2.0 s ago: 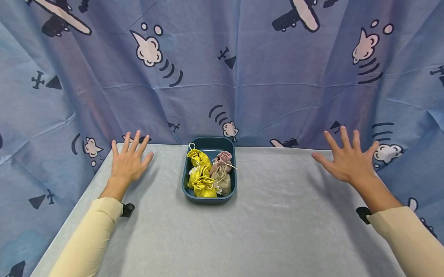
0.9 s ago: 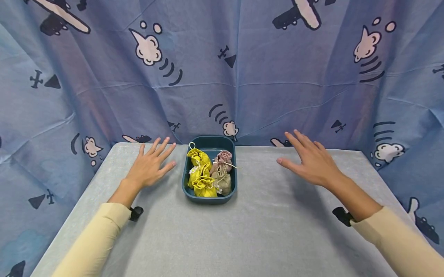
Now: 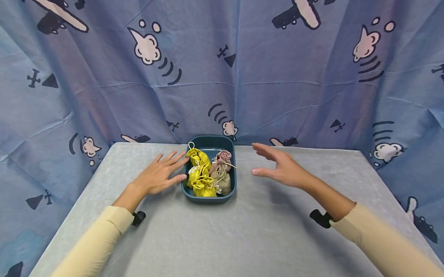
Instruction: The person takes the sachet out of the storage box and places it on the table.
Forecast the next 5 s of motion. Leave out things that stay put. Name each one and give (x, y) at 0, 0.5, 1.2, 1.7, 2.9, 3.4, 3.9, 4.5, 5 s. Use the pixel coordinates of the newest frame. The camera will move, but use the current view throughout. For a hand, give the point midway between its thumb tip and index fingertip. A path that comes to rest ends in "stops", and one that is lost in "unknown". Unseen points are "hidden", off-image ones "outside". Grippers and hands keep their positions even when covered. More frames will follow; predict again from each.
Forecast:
beige sachet with white flower: (222, 182) (222, 182) (222, 182) (222, 182) (222, 180) (223, 176) (232, 170) (254, 162) (283, 166)
right hand: (259, 157) (245, 167) (228, 173) (221, 173) (222, 171) (226, 165) (235, 157) (261, 150) (290, 153)

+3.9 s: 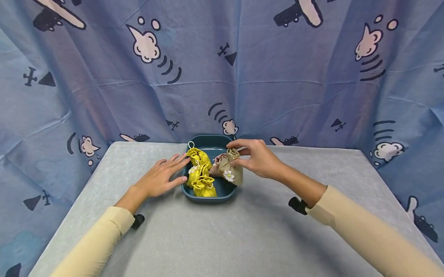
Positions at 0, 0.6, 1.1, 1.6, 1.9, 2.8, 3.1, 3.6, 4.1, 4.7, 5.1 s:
beige sachet with white flower: (233, 170) (255, 162) (285, 166) (297, 170) (297, 171) (297, 174) (294, 174) stops
right hand: (236, 156) (262, 150) (291, 153) (305, 157) (306, 158) (302, 159) (289, 154) (263, 154) (241, 158) (230, 161) (227, 162)

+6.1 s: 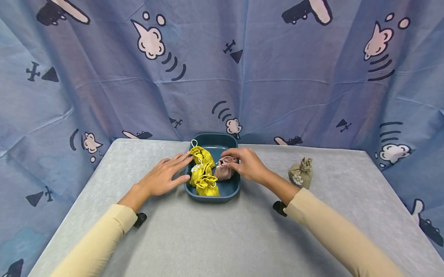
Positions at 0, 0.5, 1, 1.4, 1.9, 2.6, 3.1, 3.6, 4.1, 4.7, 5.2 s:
pink sachet: (225, 169) (227, 164) (240, 156) (257, 155) (272, 161) (278, 168) (279, 172) stops
right hand: (230, 161) (233, 154) (245, 145) (262, 144) (279, 150) (285, 156) (279, 153) (259, 154) (232, 165) (212, 177) (208, 179)

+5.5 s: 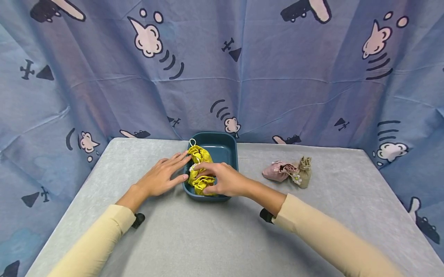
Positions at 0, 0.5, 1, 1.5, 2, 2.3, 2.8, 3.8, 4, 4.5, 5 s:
yellow sachet: (204, 185) (204, 186) (207, 186) (217, 178) (230, 162) (238, 157) (251, 155) (258, 170) stops
right hand: (206, 182) (207, 180) (209, 176) (219, 165) (234, 148) (242, 142) (256, 142) (263, 157) (262, 158) (247, 157) (229, 163)

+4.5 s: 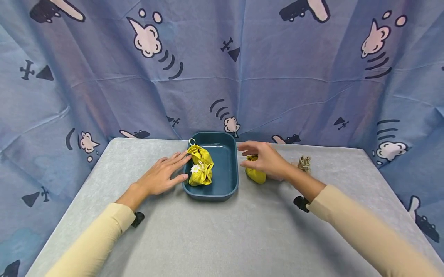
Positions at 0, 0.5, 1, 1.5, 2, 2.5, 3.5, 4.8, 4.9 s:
yellow sachet with white flower: (201, 175) (201, 175) (201, 175) (201, 175) (198, 174) (198, 174) (203, 179) (239, 169) (241, 169)
right hand: (246, 156) (228, 163) (218, 169) (212, 171) (209, 169) (207, 171) (210, 169) (250, 156) (252, 157)

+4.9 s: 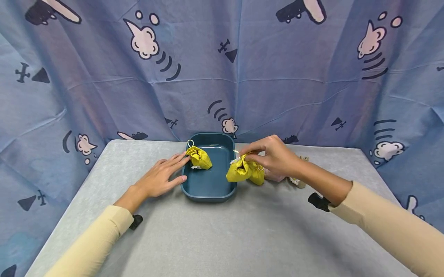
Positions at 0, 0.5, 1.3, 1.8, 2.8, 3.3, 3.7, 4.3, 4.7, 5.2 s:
yellow sachet with white flower: (239, 171) (257, 171) (273, 185) (279, 190) (283, 200) stops
right hand: (250, 158) (269, 159) (284, 174) (291, 179) (270, 167) (239, 154) (219, 152) (204, 153) stops

